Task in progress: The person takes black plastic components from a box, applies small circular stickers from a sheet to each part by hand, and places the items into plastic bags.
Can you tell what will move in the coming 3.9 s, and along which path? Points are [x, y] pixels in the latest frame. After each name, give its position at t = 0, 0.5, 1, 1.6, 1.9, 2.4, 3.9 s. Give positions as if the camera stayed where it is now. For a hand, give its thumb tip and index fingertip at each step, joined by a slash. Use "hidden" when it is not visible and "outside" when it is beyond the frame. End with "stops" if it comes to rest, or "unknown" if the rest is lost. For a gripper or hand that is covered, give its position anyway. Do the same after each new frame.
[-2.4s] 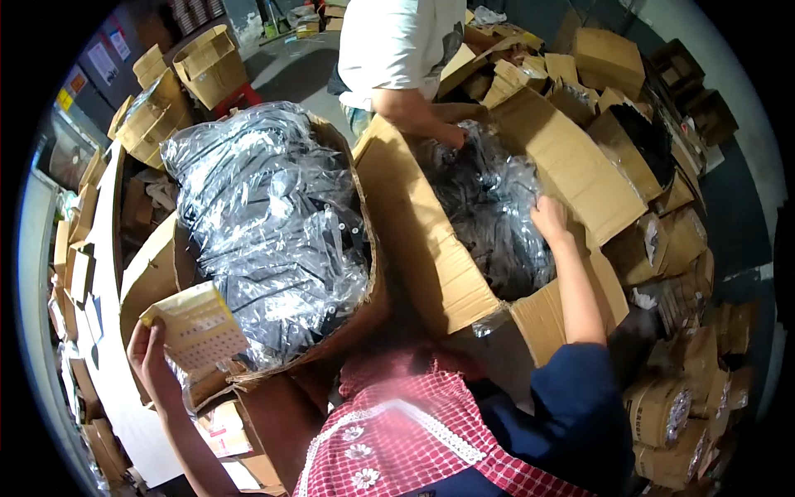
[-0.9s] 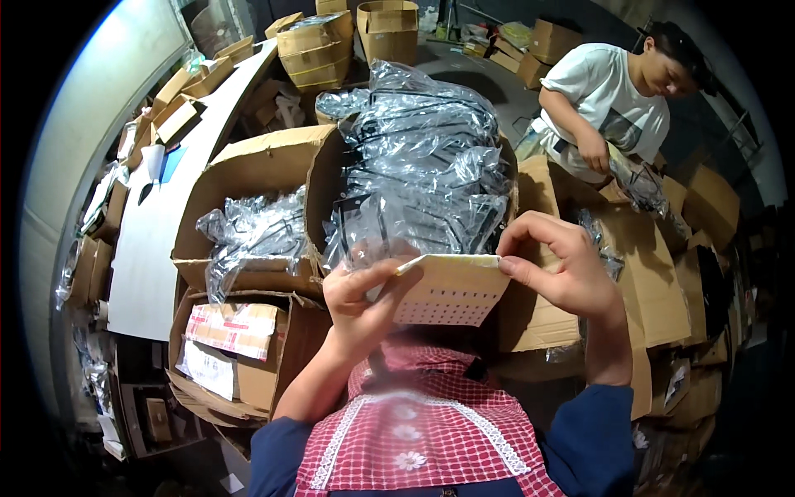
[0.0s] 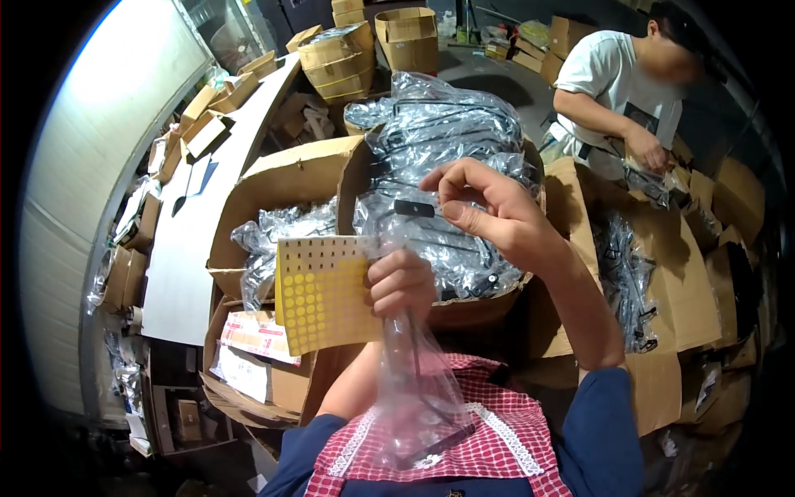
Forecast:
yellow-backed sticker sheet: [328, 292] [329, 288] [197, 225] [220, 208] [329, 226] [497, 307] [476, 294]
black part in clear bag: [410, 342] [409, 342] [290, 248] [290, 248] hidden hidden hidden
black part in clear bag: hidden hidden hidden [622, 257] [628, 216] [429, 362] [408, 342]
left hand: [376, 266]/[367, 280] [387, 260]/[370, 275] [219, 242]/[224, 239] [212, 232]/[220, 217] [354, 225]/[378, 214] [493, 272]/[529, 280] [451, 254]/[455, 255]
right hand: [449, 209]/[447, 206] [440, 211]/[444, 194] [633, 284]/[635, 278] [626, 283]/[626, 280] [649, 267]/[647, 256] [531, 316]/[522, 305] [459, 233]/[459, 225]

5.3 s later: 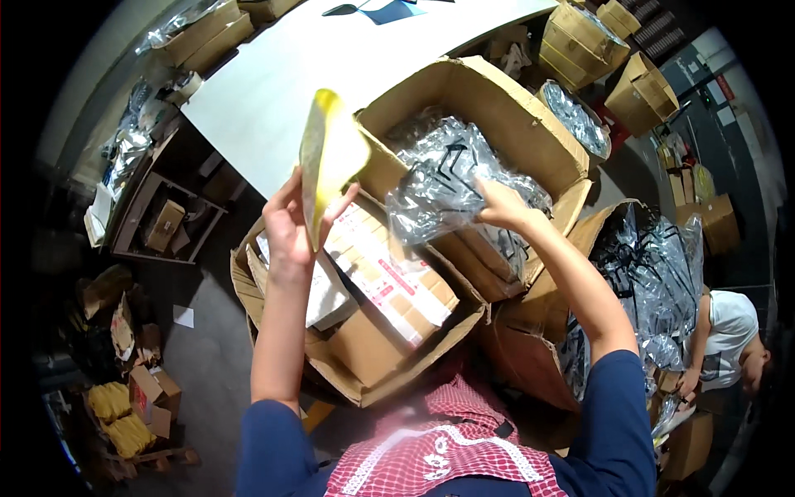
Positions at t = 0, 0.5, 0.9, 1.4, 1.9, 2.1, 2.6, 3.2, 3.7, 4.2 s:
yellow-backed sticker sheet: [328, 159] [278, 176] [321, 190] [337, 186] [378, 205] [427, 234] [578, 370] [629, 424] [629, 442] [633, 433]
black part in clear bag: [437, 189] [470, 204] [461, 198] [469, 193] [446, 176] [446, 176] [446, 176] hidden hidden hidden
left hand: [298, 171]/[321, 156] [273, 201]/[295, 178] [295, 203]/[313, 185] [318, 196]/[329, 184] [333, 193]/[352, 186] [376, 217]/[387, 209] [568, 357]/[567, 337] [621, 420]/[619, 410] [625, 435]/[635, 413] [635, 423]/[646, 406]
right hand: [484, 210]/[476, 187] [498, 191]/[503, 166] [478, 222]/[478, 188] [507, 174]/[508, 156] [475, 223]/[479, 177] [491, 221]/[488, 195] [610, 355]/[627, 337] [642, 438]/[656, 426] [645, 449]/[649, 440] [642, 439]/[649, 427]

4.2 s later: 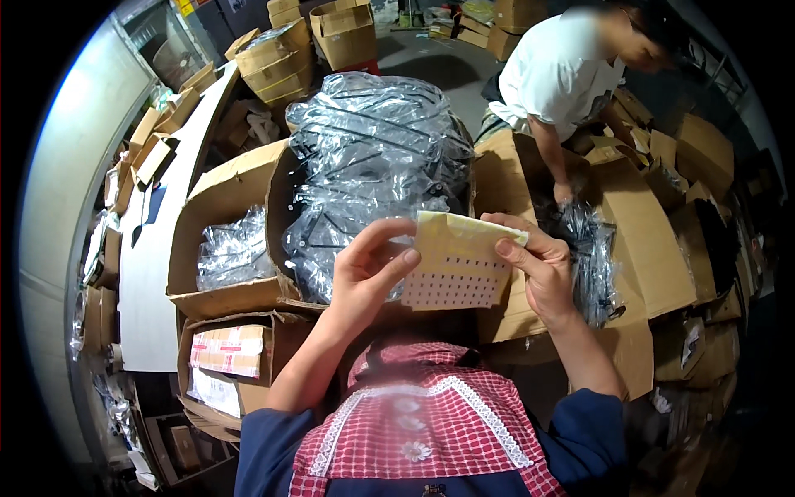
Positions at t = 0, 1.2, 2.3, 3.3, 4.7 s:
yellow-backed sticker sheet: [460, 261] [434, 274] [433, 282] [435, 291] [449, 291]
left hand: [416, 258]/[414, 228] [382, 233]/[403, 248] [392, 247]/[409, 260] [398, 253]/[414, 270] [439, 323]/[442, 297]
right hand: [503, 246]/[494, 227] [492, 290]/[484, 266] [492, 293]/[478, 260] [488, 288]/[480, 268] [503, 286]/[491, 281]

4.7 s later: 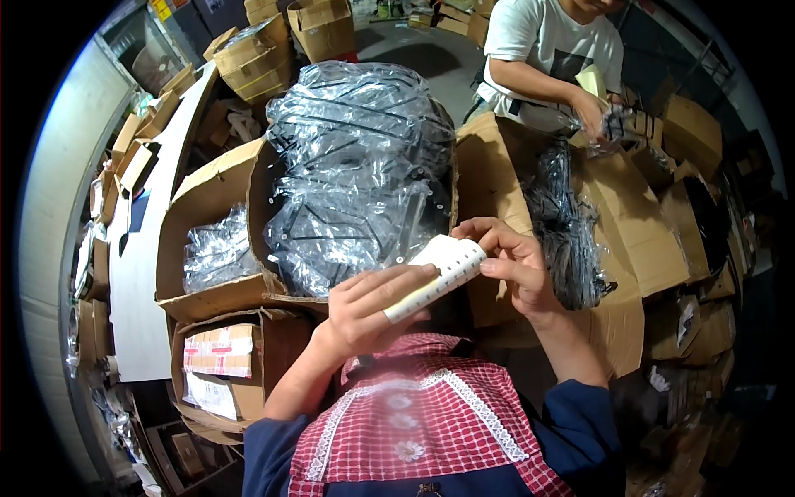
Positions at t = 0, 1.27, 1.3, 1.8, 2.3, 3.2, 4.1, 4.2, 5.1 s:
yellow-backed sticker sheet: [435, 276] [432, 293] [432, 292] [434, 277] [442, 280] [453, 279] [496, 264] [496, 261] [401, 278]
left hand: [426, 309]/[428, 282] [423, 304]/[433, 284] [422, 301]/[431, 282] [426, 295]/[428, 271] [425, 278]/[424, 256] [441, 269]/[440, 259] [481, 240]/[477, 238] [481, 239]/[476, 239] [363, 252]/[366, 254]
right hand: [491, 267]/[478, 264] [455, 305]/[452, 273] [453, 304]/[450, 273] [456, 287]/[454, 263] [457, 282]/[455, 253] [478, 265]/[482, 256] [564, 257]/[563, 260] [553, 270]/[553, 268] [569, 263]/[581, 270]

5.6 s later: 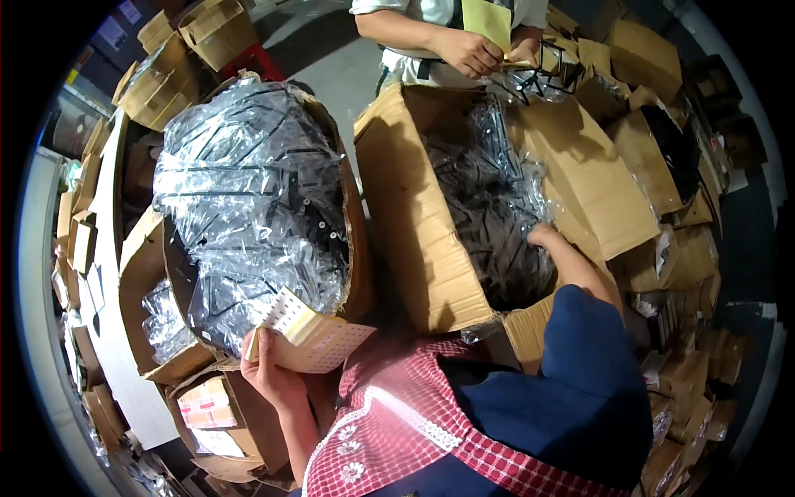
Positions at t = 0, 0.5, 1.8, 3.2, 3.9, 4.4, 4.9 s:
yellow-backed sticker sheet: [311, 334] [289, 342] [235, 344] [328, 352] [317, 357] [341, 340] [256, 332]
black part in clear bag: hidden [541, 215] [612, 208] [276, 305] [294, 281] [281, 295] [197, 307]
left hand: [263, 334]/[266, 330] [244, 339]/[248, 335] [200, 339]/[201, 328] [308, 316]/[314, 302] [319, 302]/[318, 286] [335, 297]/[330, 280] [219, 306]/[223, 296]
right hand: [531, 243]/[537, 238] [577, 198]/[576, 194] [612, 226]/[613, 220] [376, 286]/[362, 275] [339, 322]/[325, 320] [290, 277]/[295, 269] [401, 195]/[426, 200]

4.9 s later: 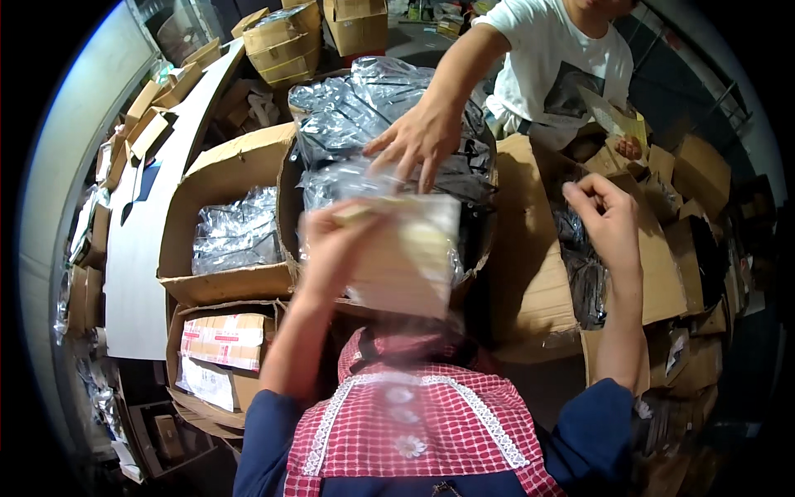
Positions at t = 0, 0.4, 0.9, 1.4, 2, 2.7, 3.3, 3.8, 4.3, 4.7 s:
yellow-backed sticker sheet: [401, 255] [192, 219] [176, 236] [270, 273] [368, 295] [511, 320] [456, 348] [445, 347] [440, 345] [449, 339]
black part in clear bag: hidden hidden [584, 277] [613, 271] [611, 280] [555, 252] [450, 264] [432, 265] [427, 265] [436, 257]
left hand: [379, 213]/[383, 208] [168, 212]/[179, 203] [146, 233]/[160, 223] [220, 179]/[258, 153] [571, 279]/[582, 283] [544, 280]/[551, 270] [483, 293]/[484, 290] [469, 291]/[470, 284] [461, 294]/[463, 291] [469, 287]/[469, 282]
right hand: [572, 190]/[581, 201] [602, 270]/[606, 273] [588, 295]/[591, 297] [630, 287]/[632, 294] [649, 286]/[642, 293] [689, 184]/[664, 235] [563, 197]/[574, 175] [545, 203]/[558, 191] [541, 207]/[558, 202] [516, 292]/[519, 280]

